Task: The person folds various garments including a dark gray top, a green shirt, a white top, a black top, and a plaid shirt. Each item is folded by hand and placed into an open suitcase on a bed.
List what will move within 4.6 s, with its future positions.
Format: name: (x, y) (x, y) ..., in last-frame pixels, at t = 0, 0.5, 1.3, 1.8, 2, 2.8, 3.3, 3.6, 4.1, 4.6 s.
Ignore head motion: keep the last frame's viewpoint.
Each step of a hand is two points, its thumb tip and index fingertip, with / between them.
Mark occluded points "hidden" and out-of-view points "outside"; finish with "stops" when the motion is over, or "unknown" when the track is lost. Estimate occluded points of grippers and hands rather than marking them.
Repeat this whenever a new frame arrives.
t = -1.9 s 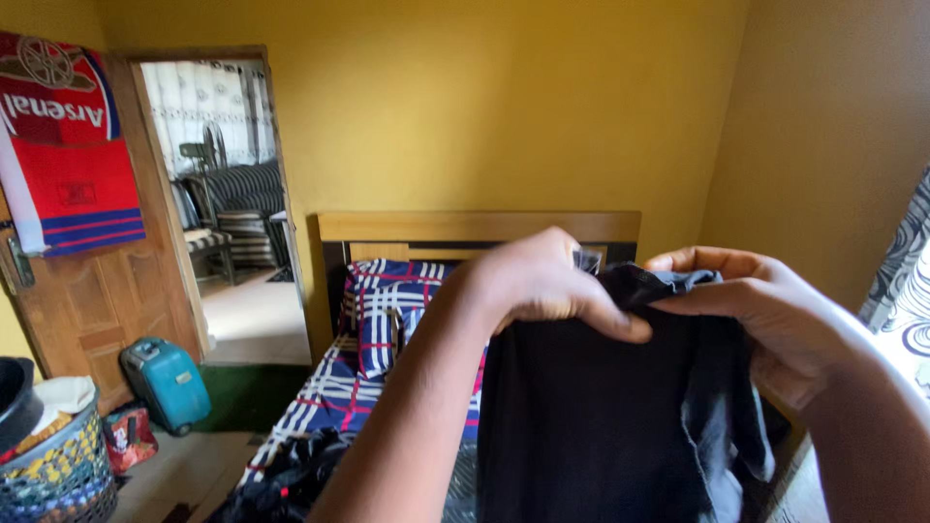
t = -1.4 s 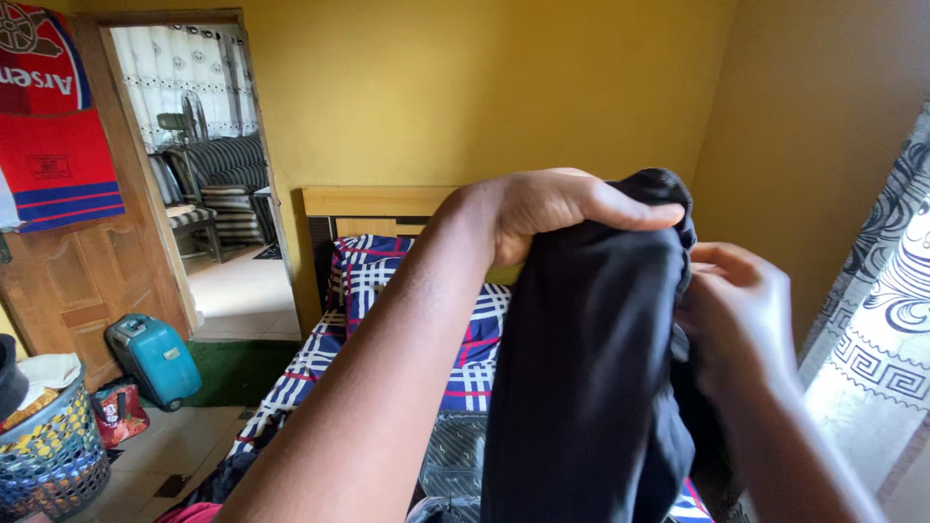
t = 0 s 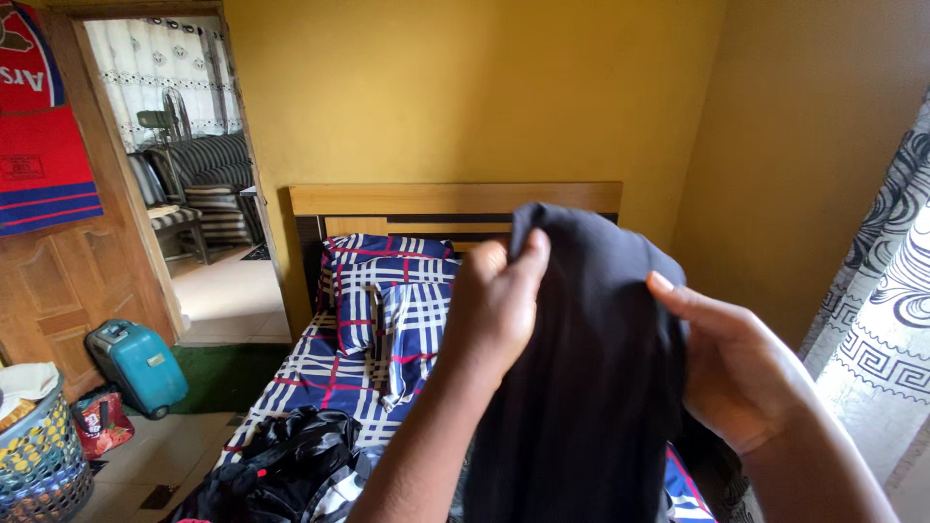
black top: (584, 378) (606, 362) (605, 310) (625, 325) (640, 322) (606, 325) (602, 347) (590, 373) (578, 358) (576, 308)
left hand: (541, 235)/(527, 297) (541, 228)/(553, 263) (543, 274)/(612, 264) (546, 258)/(544, 280) (606, 282)/(600, 319) (561, 266)/(584, 283) (548, 296)/(557, 265) (592, 287)/(587, 285) (545, 285)/(551, 318) (482, 253)/(522, 299)
right hand: (663, 284)/(629, 289) (689, 251)/(663, 266) (699, 299)/(631, 286) (689, 293)/(643, 282) (678, 292)/(640, 283) (663, 305)/(609, 312) (612, 297)/(579, 303) (610, 321)/(585, 330) (650, 286)/(605, 304) (608, 290)/(593, 292)

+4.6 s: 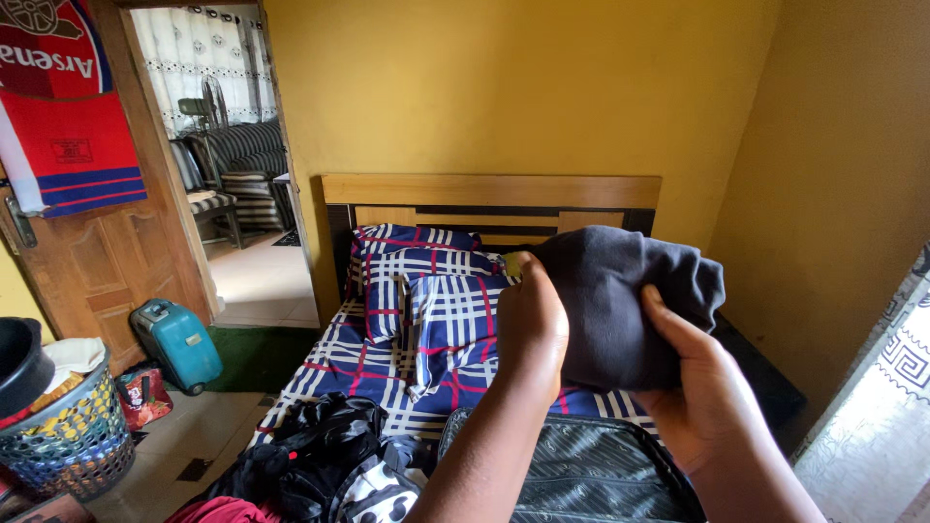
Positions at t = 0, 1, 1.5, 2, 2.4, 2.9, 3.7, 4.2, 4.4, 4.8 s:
black top: (618, 308) (580, 289) (633, 317) (603, 422) (562, 496) outside outside outside outside outside
left hand: (520, 248)/(558, 296) (488, 268)/(523, 285) (544, 289)/(504, 274) (565, 362)/(562, 404) (528, 446)/(540, 480) (506, 504)/outside outside/(527, 508) outside/(528, 511) outside/(528, 511) outside/(515, 513)
right hand: (655, 290)/(636, 291) (683, 315)/(608, 316) (666, 302)/(657, 281) (652, 379)/(605, 381) (589, 455)/(566, 463) (552, 510)/outside (552, 515)/(546, 516) outside outside outside/(534, 520)

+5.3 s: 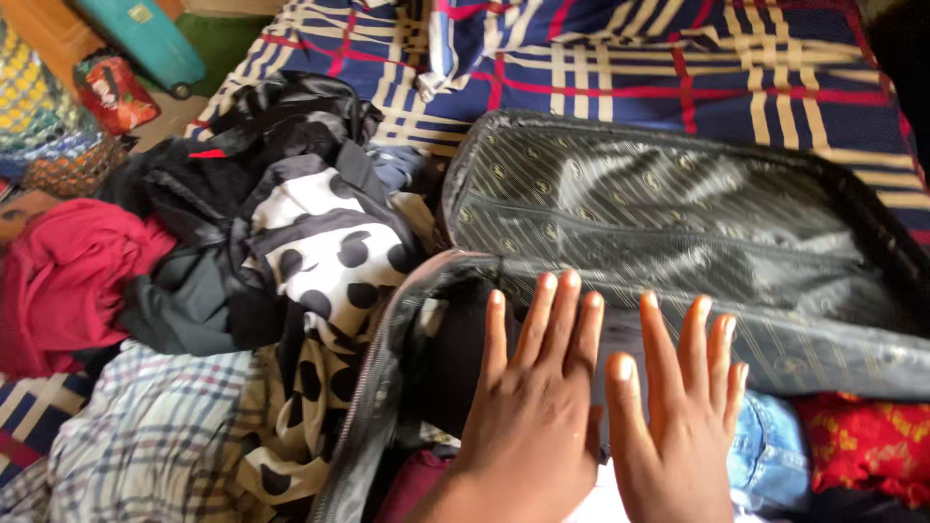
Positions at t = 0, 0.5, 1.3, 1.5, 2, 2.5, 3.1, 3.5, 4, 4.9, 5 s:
white and gray plaid shirt: (153, 433) (153, 433) (153, 433) (88, 447) outside hidden hidden hidden hidden hidden hidden
left hand: (589, 415)/(585, 296) (316, 338)/(215, 245) (206, 462)/(160, 388) (174, 444)/(161, 407) outside/(25, 375) unknown
right hand: (621, 368)/(657, 304) (300, 298)/(340, 207) (251, 443)/(199, 380) (243, 448)/(207, 367) outside unknown

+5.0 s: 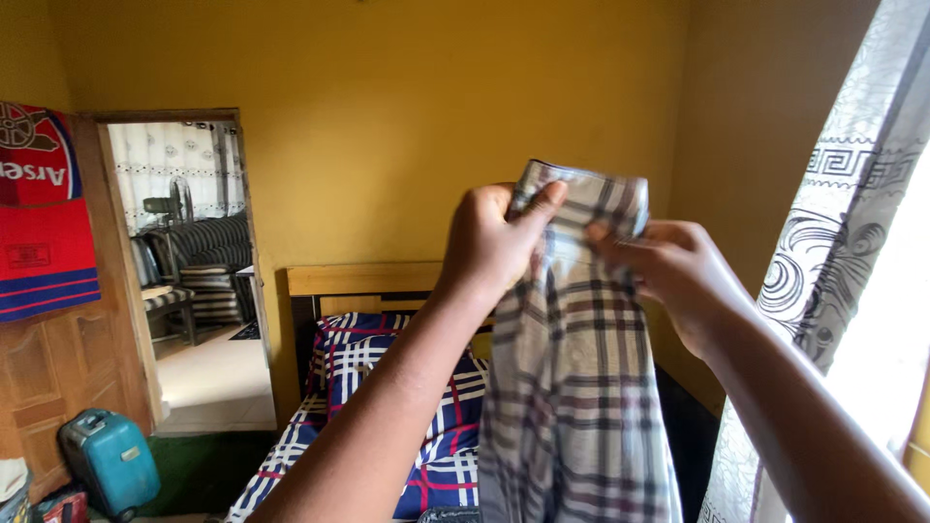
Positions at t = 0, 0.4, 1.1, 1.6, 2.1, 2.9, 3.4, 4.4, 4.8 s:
white and gray plaid shirt: (574, 356) (577, 351) (551, 339) (544, 336) (557, 353) (565, 381) (553, 377) (534, 391) (555, 398)
left hand: (564, 181)/(536, 231) (579, 224)/(556, 237) (525, 185)/(550, 225) (579, 180)/(561, 225) (566, 273)/(550, 286) (532, 316)/(513, 304) (526, 287)/(522, 291) (479, 294)/(475, 299) (493, 351)/(469, 360)
right hand: (597, 227)/(595, 255) (599, 213)/(592, 229) (606, 283)/(569, 298) (598, 290)/(576, 268) (605, 239)/(569, 257) (604, 282)/(575, 297) (600, 304)/(580, 310) (615, 341)/(603, 331) (609, 336)/(602, 327)

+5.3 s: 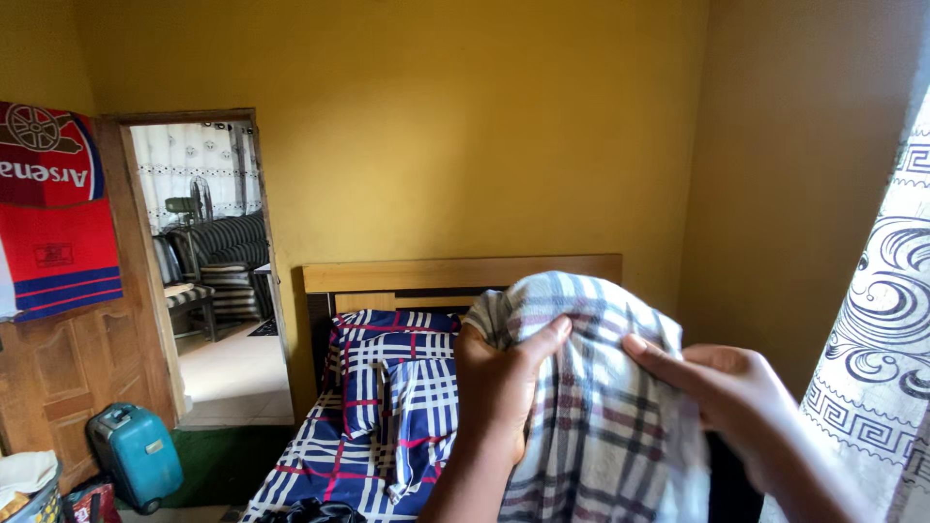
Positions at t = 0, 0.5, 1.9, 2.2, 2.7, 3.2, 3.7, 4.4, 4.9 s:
white and gray plaid shirt: (596, 400) (603, 394) (608, 384) (612, 386) (590, 382) (590, 387) (613, 395) (594, 372) (583, 354)
left hand: (561, 324)/(551, 306) (543, 316)/(540, 306) (476, 249)/(505, 275) (474, 249)/(537, 273) (526, 218)/(585, 275) (551, 268)/(549, 281) (627, 330)/(611, 315) (602, 281)/(586, 313) (572, 263)/(551, 282)
right hand: (644, 351)/(664, 384) (680, 309)/(663, 319) (731, 295)/(672, 309) (729, 293)/(661, 307) (644, 252)/(588, 252) (661, 276)/(607, 312) (670, 267)/(637, 290) (639, 350)/(665, 288) (607, 420)/(646, 354)

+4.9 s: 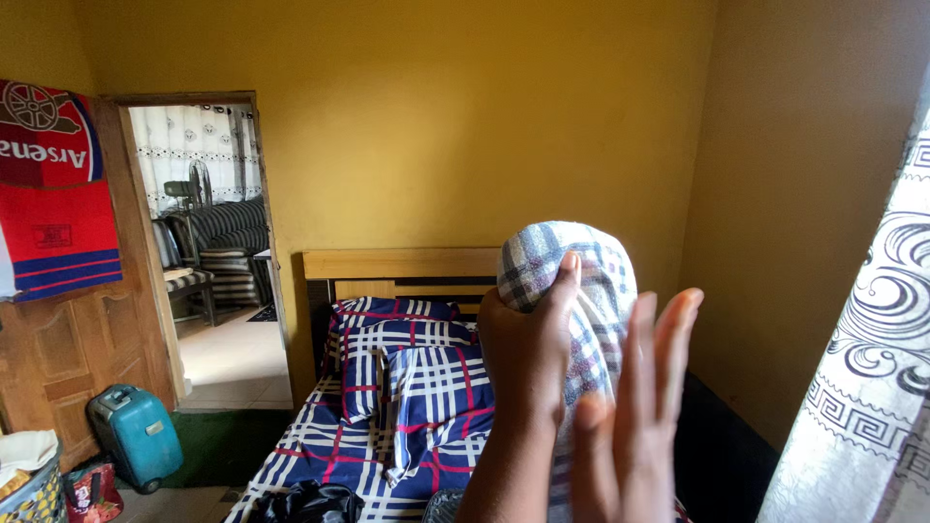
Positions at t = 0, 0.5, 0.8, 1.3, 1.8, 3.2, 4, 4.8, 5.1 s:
white and gray plaid shirt: (581, 349) (568, 358) (580, 343) (590, 374) (631, 407) (571, 342) (556, 379) (573, 387) (572, 386)
left hand: (572, 255)/(549, 275) (545, 259)/(533, 276) (586, 268)/(573, 280) (557, 255)/(554, 302) (603, 293)/(621, 305) (554, 359)/(526, 298) (531, 344)/(539, 351) (507, 301)/(521, 309) (504, 319)/(532, 344)
right hand: (605, 417)/(645, 350) (627, 477)/(623, 442) (586, 315)/(642, 259) (628, 448)/(611, 405) (670, 368)/(639, 366) (642, 335)/(573, 318) (629, 324)/(596, 314) (644, 361)/(594, 353) (665, 354)/(598, 344)

